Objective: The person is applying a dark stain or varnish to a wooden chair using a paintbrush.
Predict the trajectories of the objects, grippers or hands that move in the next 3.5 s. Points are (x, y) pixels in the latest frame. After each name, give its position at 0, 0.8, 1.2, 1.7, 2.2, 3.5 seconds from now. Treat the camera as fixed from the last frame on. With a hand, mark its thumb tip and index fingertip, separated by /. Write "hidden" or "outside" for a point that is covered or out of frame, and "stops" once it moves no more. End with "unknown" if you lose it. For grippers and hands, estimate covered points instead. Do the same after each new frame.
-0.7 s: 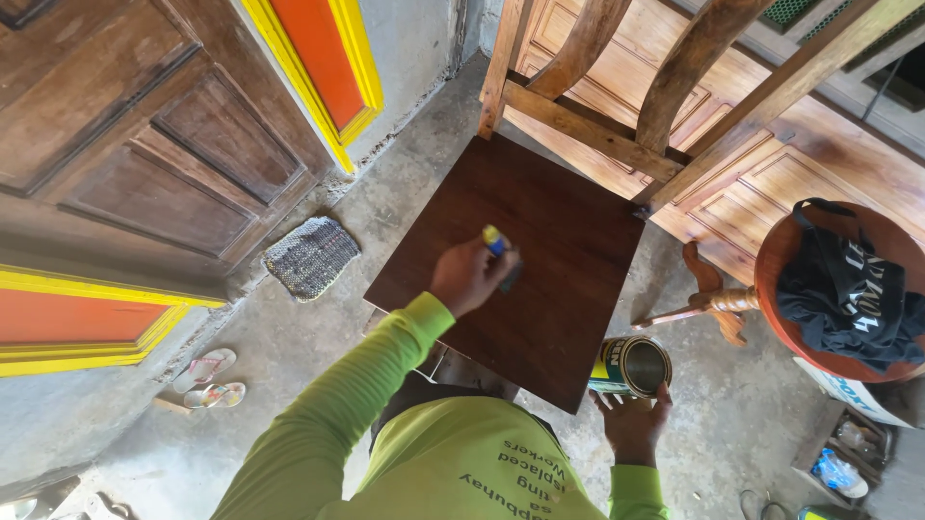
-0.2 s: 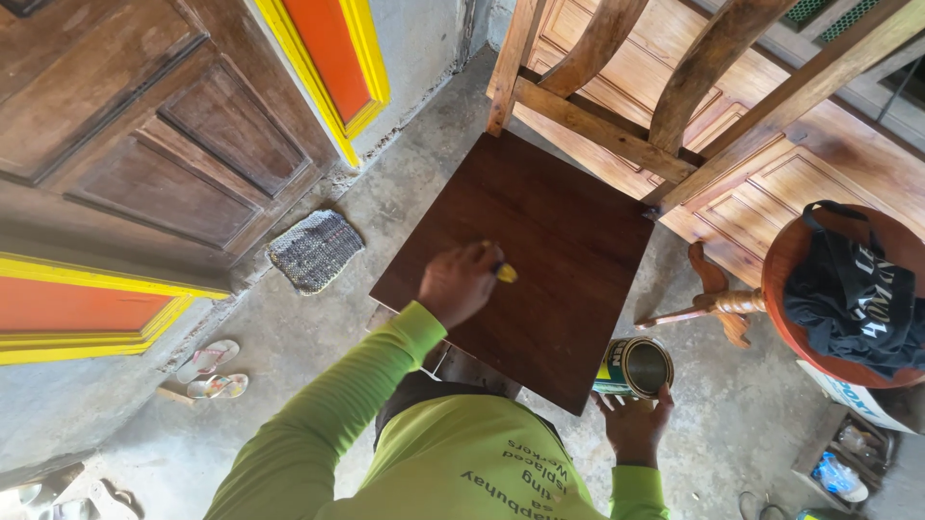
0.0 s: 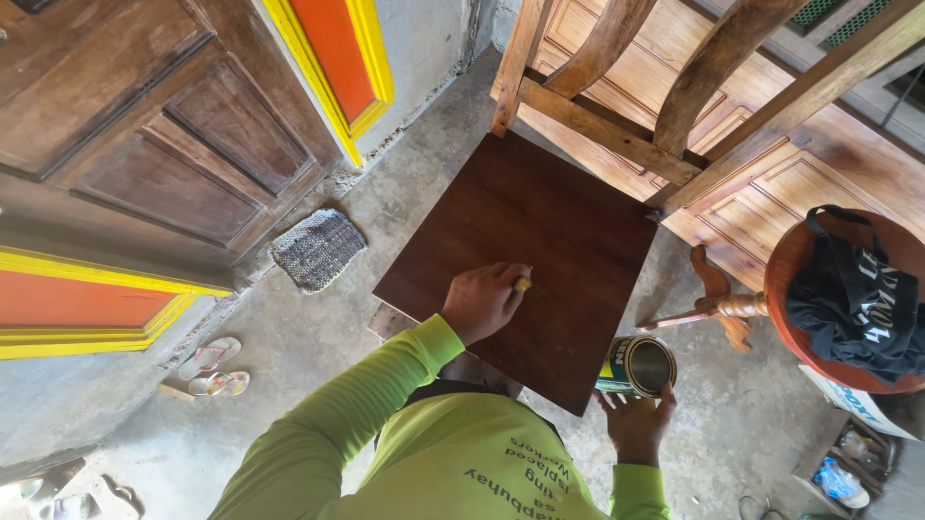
paintbrush with yellow-tipped handle: (519, 283) (524, 304) (458, 256) (502, 317) (430, 284) (392, 268)
left hand: (521, 289)/(523, 270) (520, 307)/(523, 294) (468, 256)/(461, 252) (485, 321)/(497, 303) (440, 285)/(435, 277) (393, 266)/(393, 256)

